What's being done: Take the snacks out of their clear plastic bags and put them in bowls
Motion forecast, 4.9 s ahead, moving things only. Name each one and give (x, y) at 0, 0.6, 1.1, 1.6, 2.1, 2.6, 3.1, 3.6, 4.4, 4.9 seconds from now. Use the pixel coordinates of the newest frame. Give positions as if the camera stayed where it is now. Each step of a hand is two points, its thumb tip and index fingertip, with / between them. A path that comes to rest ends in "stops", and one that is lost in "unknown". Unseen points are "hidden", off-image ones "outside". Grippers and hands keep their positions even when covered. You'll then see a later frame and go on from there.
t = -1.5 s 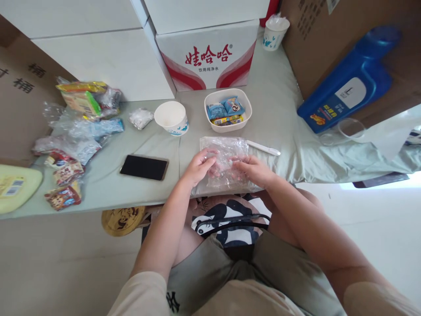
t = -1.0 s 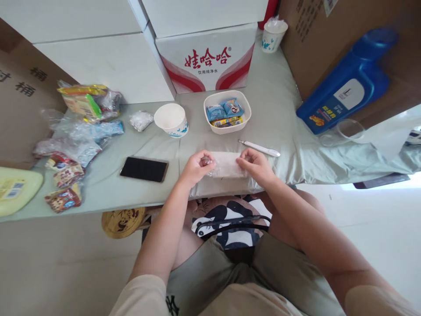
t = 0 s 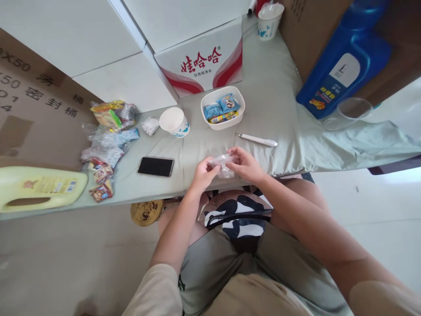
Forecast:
clear plastic bag: (222, 164) (196, 139) (177, 122) stops
clear plastic bag: (151, 126) (151, 126) (152, 125) (180, 139) (215, 156) (222, 160) (209, 152) (208, 149) (208, 151) (212, 148)
red snack packet: (151, 126) (153, 125) (154, 125) (182, 138) (217, 155) (222, 154) (205, 148) (206, 147) (211, 150) (214, 146)
white utility knife: (258, 140) (258, 140) (258, 140) (258, 140) (258, 140) (254, 136) (215, 150) (241, 136) stops
left hand: (221, 166)/(216, 167) (179, 127)/(180, 121) (150, 123)/(147, 119) unknown
right hand: (226, 163)/(227, 155) (209, 153)/(205, 155) (210, 161)/(207, 164) (208, 162)/(204, 165) (224, 153)/(219, 154) (255, 140)/(254, 131) (221, 153)/(215, 149) (239, 144)/(235, 135) (239, 139)/(235, 139) (229, 147)/(225, 140)

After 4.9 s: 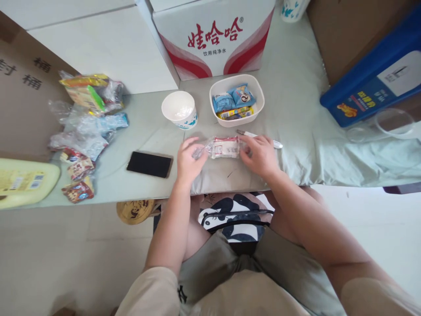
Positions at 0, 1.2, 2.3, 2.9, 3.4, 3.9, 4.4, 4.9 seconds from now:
clear plastic bag: (220, 148) (208, 162) (212, 170) (205, 174) (216, 168) (241, 165) (232, 164) (230, 165)
red snack packet: (225, 147) (235, 147) (251, 149) (235, 109) stops
left hand: (205, 150)/(202, 145) (177, 160)/(179, 166) (188, 147)/(189, 156) (188, 146)/(190, 156) (192, 144)/(194, 146) (213, 184)/(219, 180) (189, 155)/(194, 158) (192, 151)/(195, 154)
right hand: (242, 150)/(238, 140) (259, 183)/(252, 184) (245, 153)/(245, 141) (224, 191)/(215, 161) (246, 195)/(241, 190) (270, 169)/(274, 171) (273, 167)/(271, 173) (271, 165)/(270, 171)

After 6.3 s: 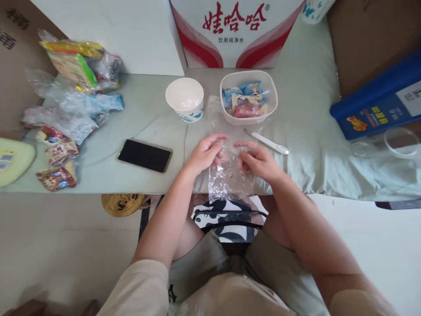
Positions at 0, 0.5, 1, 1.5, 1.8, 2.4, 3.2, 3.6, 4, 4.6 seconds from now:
clear plastic bag: (228, 161) (242, 164) (241, 145) (243, 147) (250, 135) (223, 144) (190, 105) stops
clear plastic bag: (99, 103) (99, 103) (99, 103) (99, 103) (99, 103) (99, 103) (103, 105) (105, 107) (121, 104) (165, 97)
blue snack packets: (108, 103) (108, 103) (108, 103) (108, 103) (108, 103) (108, 103) (111, 105) (113, 106) (128, 104) (172, 97)
left hand: (226, 142)/(228, 139) (222, 133)/(221, 144) (236, 144)/(230, 140) (223, 135)/(219, 141) (217, 139)/(210, 133) (233, 151)/(222, 147) unknown
right hand: (235, 155)/(230, 147) (274, 134)/(259, 152) (258, 138)/(260, 125) (273, 133)/(266, 143) (259, 138)/(263, 131) (236, 152)/(227, 148) (228, 152)/(220, 155) (221, 161)/(215, 164) (220, 160)/(215, 163) (242, 147)/(231, 145)

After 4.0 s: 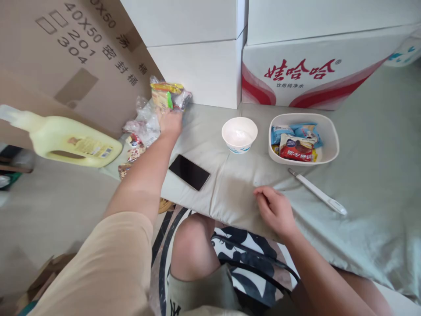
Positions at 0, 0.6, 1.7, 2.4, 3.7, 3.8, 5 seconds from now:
white utility knife: (319, 192) (319, 192) (319, 192) (333, 177) (335, 184) (337, 184) (352, 194)
clear plastic bag: (187, 126) (243, 139) (287, 169) (285, 177) (275, 169) (278, 176) (294, 186)
blue snack packets: (192, 126) (247, 139) (289, 167) (285, 179) (275, 171) (278, 178) (291, 188)
left hand: (177, 120)/(181, 121) (225, 145)/(236, 139) (285, 176)/(276, 163) (282, 172)/(270, 160) (265, 166)/(260, 152) (269, 171)/(266, 156) (261, 163)/(252, 157)
right hand: (260, 194)/(253, 195) (293, 195)/(277, 186) (286, 193)/(279, 171) (344, 191)/(329, 185) (340, 191)/(331, 184) (345, 191)/(338, 183) (331, 200)/(332, 179)

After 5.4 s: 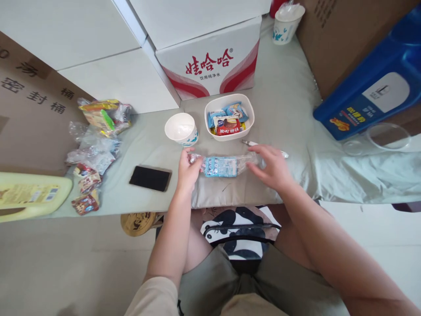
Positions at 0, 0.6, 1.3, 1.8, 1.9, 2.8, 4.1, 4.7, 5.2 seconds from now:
clear plastic bag: (222, 165) (235, 159) (233, 157) (220, 156) (222, 157) (219, 163) (217, 164) stops
blue snack packets: (220, 167) (236, 159) (234, 159) (227, 157) (227, 158) (226, 161) (228, 162) (223, 164) (222, 166)
left hand: (202, 158)/(196, 150) (205, 160)/(203, 158) (226, 167)/(222, 170) (205, 157)/(203, 153) (210, 162)/(210, 153) (207, 174)/(206, 160) (190, 157)/(191, 165) (213, 184)/(215, 180) (196, 172)/(198, 171)
right hand: (249, 161)/(245, 153) (272, 147)/(269, 144) (235, 171)/(229, 162) (241, 173)/(226, 169) (239, 173)/(225, 168) (235, 167)/(227, 166) (242, 172)/(239, 173) (228, 183)/(226, 180) (239, 170)/(240, 172)

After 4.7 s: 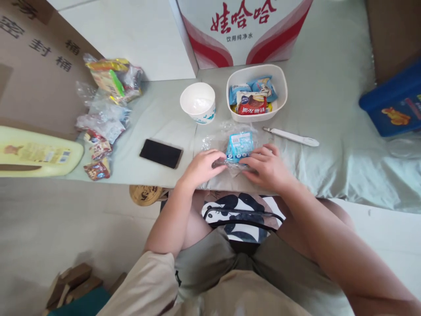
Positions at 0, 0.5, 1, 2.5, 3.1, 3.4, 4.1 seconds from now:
blue snack packets: (240, 147) (241, 147) (241, 151) (242, 152) (245, 150) (250, 146) (300, 100)
left hand: (226, 166)/(229, 162) (212, 151)/(213, 150) (213, 160)/(215, 157) (215, 128)/(211, 146) (211, 123)/(210, 144) (206, 121)/(202, 141) unknown
right hand: (243, 167)/(241, 163) (261, 154)/(260, 157) (256, 164)/(252, 169) (243, 159)/(245, 151) (236, 167)/(240, 143) (256, 153)/(252, 140) (291, 112)/(304, 102)

